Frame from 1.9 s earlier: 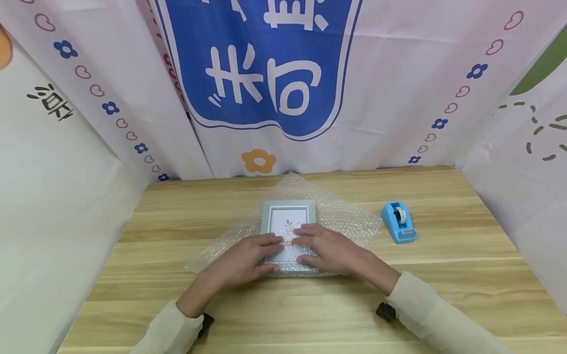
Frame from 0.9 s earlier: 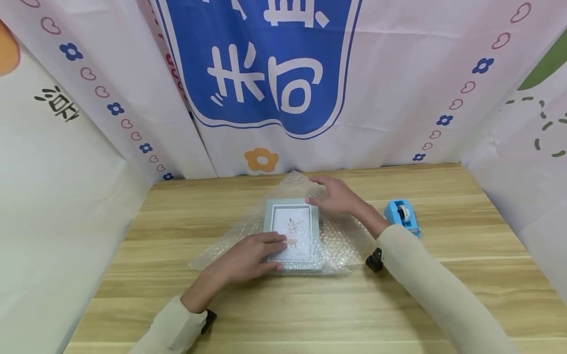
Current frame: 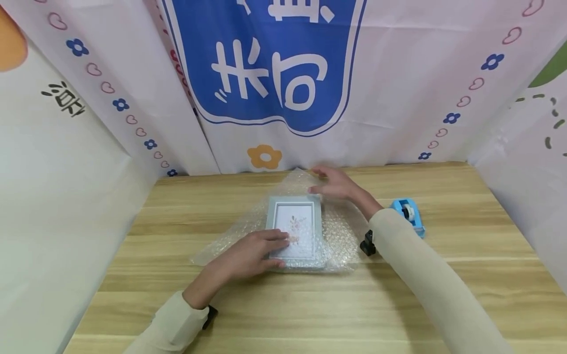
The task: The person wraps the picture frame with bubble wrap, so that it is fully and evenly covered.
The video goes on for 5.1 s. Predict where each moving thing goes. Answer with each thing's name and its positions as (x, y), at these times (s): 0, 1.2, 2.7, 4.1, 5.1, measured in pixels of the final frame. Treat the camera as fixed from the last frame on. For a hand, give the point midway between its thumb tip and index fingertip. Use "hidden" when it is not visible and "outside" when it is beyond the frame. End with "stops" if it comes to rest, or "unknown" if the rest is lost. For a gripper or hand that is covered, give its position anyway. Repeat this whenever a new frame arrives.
right hand: (303, 179) (296, 185) (294, 214) (290, 229) (290, 229)

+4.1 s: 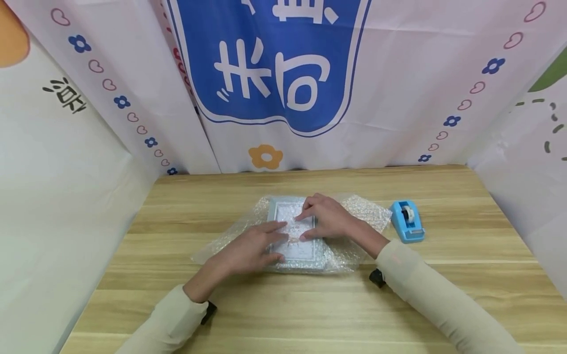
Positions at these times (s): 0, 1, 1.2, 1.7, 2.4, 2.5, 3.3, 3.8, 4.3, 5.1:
left hand: (279, 247) (281, 240) (281, 239) (280, 239) (281, 239) (282, 236) (281, 229) (281, 230) (279, 231) (227, 220)

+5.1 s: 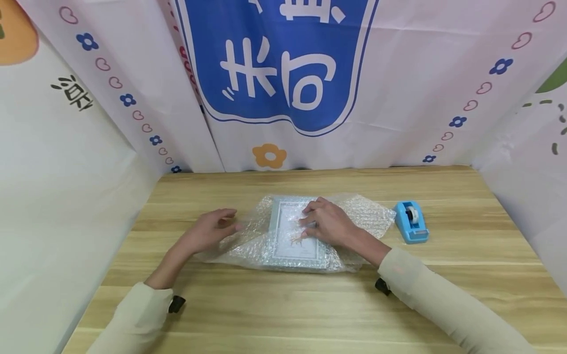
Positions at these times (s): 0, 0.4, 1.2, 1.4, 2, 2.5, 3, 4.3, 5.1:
clear bubble wrap sheet: (298, 233) (298, 233) (298, 234) (298, 234) (304, 232) (310, 232) stops
left hand: (231, 218) (223, 224) (222, 230) (225, 225) (245, 224) (282, 231) (288, 233) (296, 253) unknown

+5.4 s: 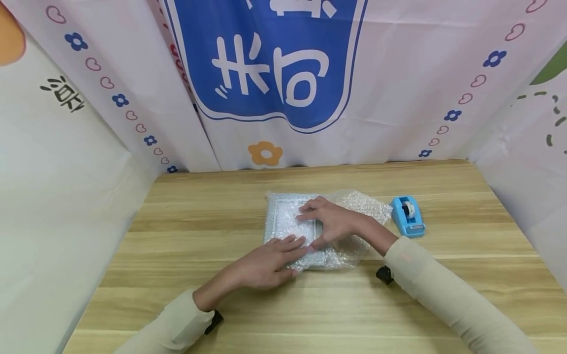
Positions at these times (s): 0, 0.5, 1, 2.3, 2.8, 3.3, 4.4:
left hand: (295, 258) (281, 238) (276, 235) (281, 236) stops

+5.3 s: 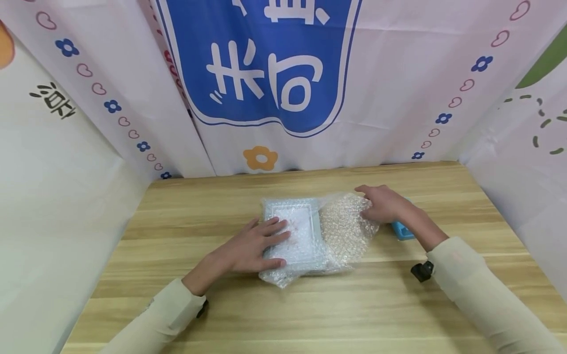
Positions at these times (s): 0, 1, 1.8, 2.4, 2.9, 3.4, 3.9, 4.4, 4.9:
clear bubble wrap sheet: (307, 236) (307, 235) (306, 235) (297, 237) stops
right hand: (350, 200) (342, 192) (335, 198) (310, 197) (286, 199) (280, 205) (280, 209) (280, 212) (278, 213)

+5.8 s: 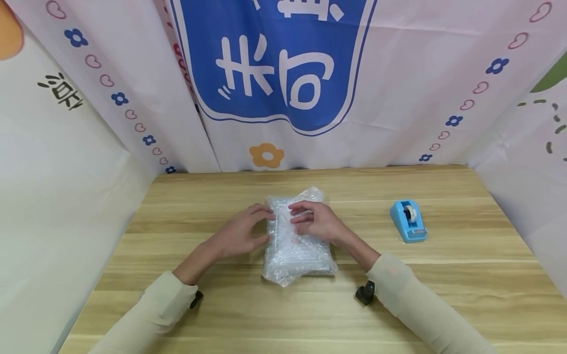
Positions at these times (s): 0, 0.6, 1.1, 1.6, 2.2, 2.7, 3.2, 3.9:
left hand: (267, 229) (273, 234) stops
right hand: (284, 219) (284, 221) (290, 216) (295, 225) stops

